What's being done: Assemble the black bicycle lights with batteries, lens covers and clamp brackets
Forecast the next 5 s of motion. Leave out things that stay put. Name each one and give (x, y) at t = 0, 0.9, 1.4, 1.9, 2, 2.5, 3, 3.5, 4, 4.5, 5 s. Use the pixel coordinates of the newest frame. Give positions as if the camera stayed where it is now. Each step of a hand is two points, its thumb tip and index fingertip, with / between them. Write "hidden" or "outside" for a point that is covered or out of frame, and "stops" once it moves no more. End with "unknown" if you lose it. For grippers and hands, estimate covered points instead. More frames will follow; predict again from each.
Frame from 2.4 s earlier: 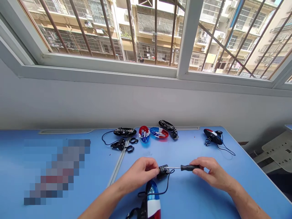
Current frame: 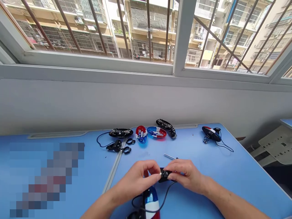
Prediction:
left hand: (161, 175)/(159, 181) (162, 169)/(156, 181) (160, 171)/(156, 178) (162, 169)/(155, 179) (161, 171)/(156, 178) (162, 169)/(155, 181) (160, 173)/(156, 177) (162, 168)/(156, 178) (159, 169)/(159, 175) (160, 169)/(153, 181) (157, 168)/(162, 171)
right hand: (168, 177)/(162, 175) (169, 176)/(162, 172) (168, 177)/(162, 170) (169, 177)/(162, 169) (169, 176)/(163, 169) (169, 178)/(162, 170) (169, 176)/(162, 171) (168, 176)/(161, 173) (168, 174)/(162, 174) (168, 176)/(160, 175) (170, 172)/(163, 174)

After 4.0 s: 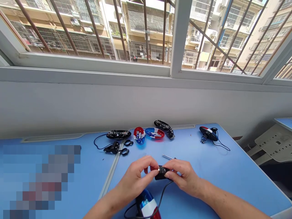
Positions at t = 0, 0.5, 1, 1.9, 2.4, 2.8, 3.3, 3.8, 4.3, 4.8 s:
black wired switch with clamp: (162, 173) (161, 175) (162, 173) (164, 162) (157, 164) (163, 182) (161, 179) stops
left hand: (157, 169)/(157, 175) (158, 169)/(151, 182) (155, 169)/(160, 171) (156, 163)/(160, 164) (157, 168)/(163, 161) (159, 186)/(167, 187) (154, 186)/(168, 180) (159, 182)/(171, 183) (158, 181)/(169, 181) (161, 182)/(171, 183)
right hand: (166, 174)/(160, 174) (166, 175)/(158, 175) (168, 171)/(161, 174) (166, 166)/(165, 167) (164, 172)/(155, 166) (168, 169)/(160, 169) (166, 175)/(163, 178) (168, 173)/(165, 178) (168, 174)/(166, 177) (168, 171)/(167, 177)

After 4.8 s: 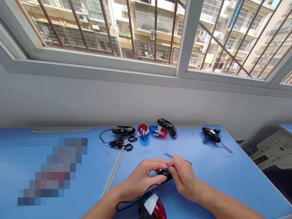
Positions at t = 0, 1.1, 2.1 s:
black wired switch with clamp: (166, 174) (160, 181) (160, 181)
left hand: (164, 178)/(174, 179) (161, 177)/(164, 171) (158, 157)/(157, 159)
right hand: (172, 167)/(170, 173) (165, 182)/(161, 178) outside/(144, 184)

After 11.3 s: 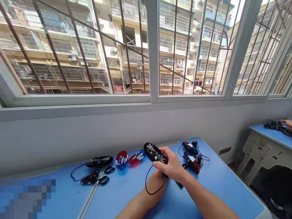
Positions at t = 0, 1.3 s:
black light base with exposed circuit board: (155, 154) (125, 198)
right hand: (153, 165)/(155, 154) (145, 185)/(145, 181)

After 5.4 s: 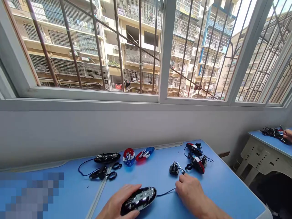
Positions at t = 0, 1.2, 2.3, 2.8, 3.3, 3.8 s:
black light base with exposed circuit board: (139, 200) hidden (140, 202) (140, 202) (143, 204) (144, 203)
red, white and blue lens cover: (145, 154) (146, 166) (148, 174) (151, 175) stops
right hand: (181, 186)/(180, 191) (151, 169)/(153, 173) (155, 170)/(153, 174) (158, 170)/(152, 171) (160, 173)/(159, 173) (161, 170)/(162, 166)

